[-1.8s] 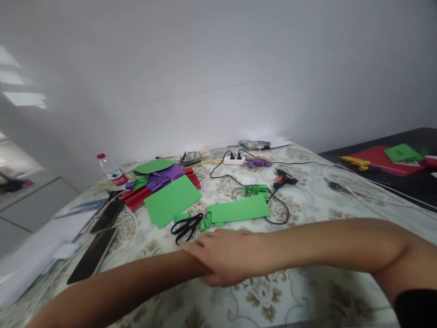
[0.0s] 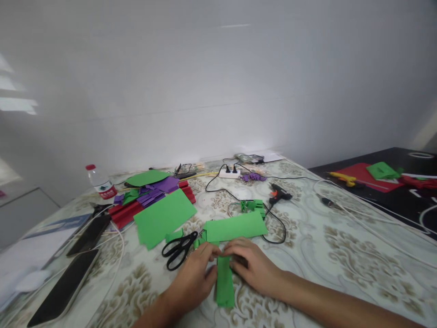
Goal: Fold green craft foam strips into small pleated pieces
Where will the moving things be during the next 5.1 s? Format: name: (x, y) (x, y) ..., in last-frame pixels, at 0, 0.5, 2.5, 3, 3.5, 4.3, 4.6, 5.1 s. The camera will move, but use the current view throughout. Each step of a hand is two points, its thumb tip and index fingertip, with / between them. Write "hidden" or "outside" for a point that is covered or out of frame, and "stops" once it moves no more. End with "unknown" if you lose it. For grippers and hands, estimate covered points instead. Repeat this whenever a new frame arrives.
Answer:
narrow green foam strip: (225, 282) (233, 276) hidden hidden (219, 255) (225, 272) (226, 272) (228, 279)
left hand: (212, 268)/(222, 257) (214, 263)/(220, 246) unknown
right hand: (233, 263)/(221, 258) (232, 255)/(228, 257) unknown

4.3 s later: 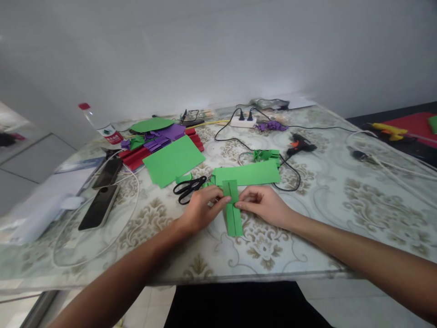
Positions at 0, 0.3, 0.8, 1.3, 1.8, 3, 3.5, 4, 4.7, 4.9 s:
left hand: (229, 198)/(222, 206) (230, 199)/(223, 203) (227, 204)/(230, 205) (229, 210)/(235, 206) (233, 208)/(233, 205) (228, 200)/(226, 196) (233, 206)/(232, 199) (233, 204)/(235, 197) (225, 195)/(223, 198) (226, 194)/(225, 199)
right hand: (235, 205)/(240, 205) (237, 200)/(238, 205) (238, 200)/(237, 191) (238, 197)/(241, 196) (238, 198)/(239, 198) (236, 205)/(239, 201) (237, 204)/(240, 197) (238, 204)/(236, 197) (236, 205)/(237, 207) (235, 207)/(237, 210)

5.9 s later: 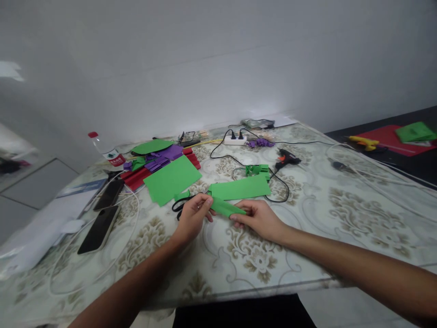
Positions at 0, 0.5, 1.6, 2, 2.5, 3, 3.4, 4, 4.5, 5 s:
narrow green foam strip: (227, 209) (226, 211) (228, 224) (230, 218) (232, 222) stops
left hand: (215, 199)/(213, 204) (214, 199)/(212, 204) (221, 208)/(218, 211) (219, 204)/(216, 210) (221, 207)/(218, 213) stops
right hand: (230, 218)/(229, 216) (229, 219)/(229, 217) (225, 225)/(232, 233) (227, 219)/(235, 227) (227, 219)/(242, 226) (227, 218)/(244, 224) (228, 217)/(242, 225) (227, 218)/(240, 225) (228, 218)/(241, 224) (228, 220)/(244, 224)

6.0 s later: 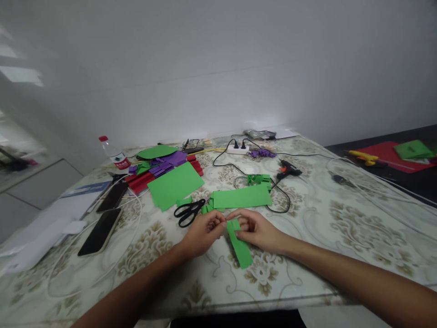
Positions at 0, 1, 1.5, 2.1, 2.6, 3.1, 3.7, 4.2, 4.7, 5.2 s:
narrow green foam strip: (239, 243) (237, 244) (233, 251) (234, 248) (232, 249) (231, 250) (231, 249) (237, 255) (241, 253) (238, 248)
left hand: (227, 223)/(225, 227) (228, 228)/(226, 225) (229, 229)/(226, 225) (230, 235)/(229, 227) (229, 233)/(229, 231) (229, 232)/(229, 232) (229, 232)/(227, 232) (227, 240)/(239, 233) (228, 242)/(235, 236) (227, 243)/(234, 234)
right hand: (234, 238)/(229, 223) (232, 225)/(231, 223) (232, 233)/(235, 229) (233, 231)/(236, 227) (233, 232)/(234, 229) (233, 232)/(234, 229) (232, 230)/(234, 227) (233, 233)/(231, 230) (235, 232)/(232, 231) (236, 229)/(233, 230)

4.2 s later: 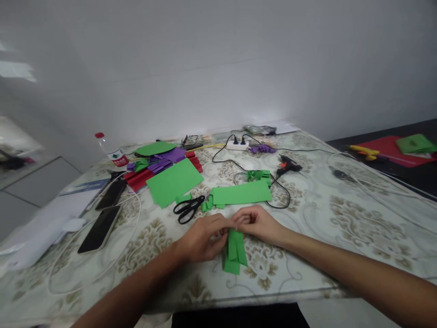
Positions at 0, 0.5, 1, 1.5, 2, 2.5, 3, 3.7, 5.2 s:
narrow green foam strip: (236, 251) (240, 249) (237, 244) (241, 244) (238, 246) (237, 242) (238, 244) (239, 247) (234, 237)
right hand: (232, 229)/(231, 226) (234, 228)/(231, 227) (235, 226)/(232, 226) (238, 227)/(235, 227) (239, 232)/(236, 225) (237, 228)/(236, 225) (237, 230)/(236, 226) (237, 236)/(238, 227) (236, 225)/(235, 221)

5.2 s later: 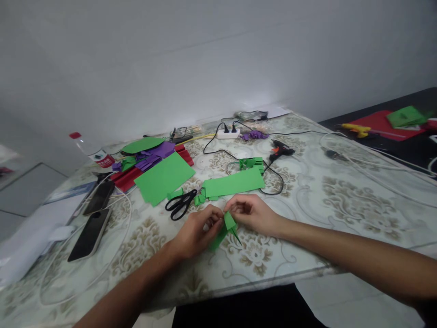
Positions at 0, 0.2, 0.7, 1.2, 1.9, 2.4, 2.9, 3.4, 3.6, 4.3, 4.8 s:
narrow green foam strip: (226, 230) (229, 230) (231, 227) (225, 224) (219, 211) (214, 227) (213, 231) (213, 228) (216, 222) (221, 229) (217, 226)
left hand: (221, 222)/(222, 221) (221, 221)/(222, 223) (220, 221)/(220, 224) (218, 218)/(219, 222) (218, 219)/(218, 215) (217, 222)/(222, 213) (219, 224)/(220, 217) (218, 224)/(221, 215) (213, 225)/(223, 211) (215, 221)/(227, 215) (218, 224)/(229, 215)
right hand: (227, 217)/(226, 214) (227, 221)/(227, 216) (225, 217)/(226, 211) (226, 217)/(223, 208) (227, 212)/(223, 205) (226, 212)/(223, 211) (225, 217)/(222, 213) (225, 218)/(224, 212) (227, 211)/(226, 205) stops

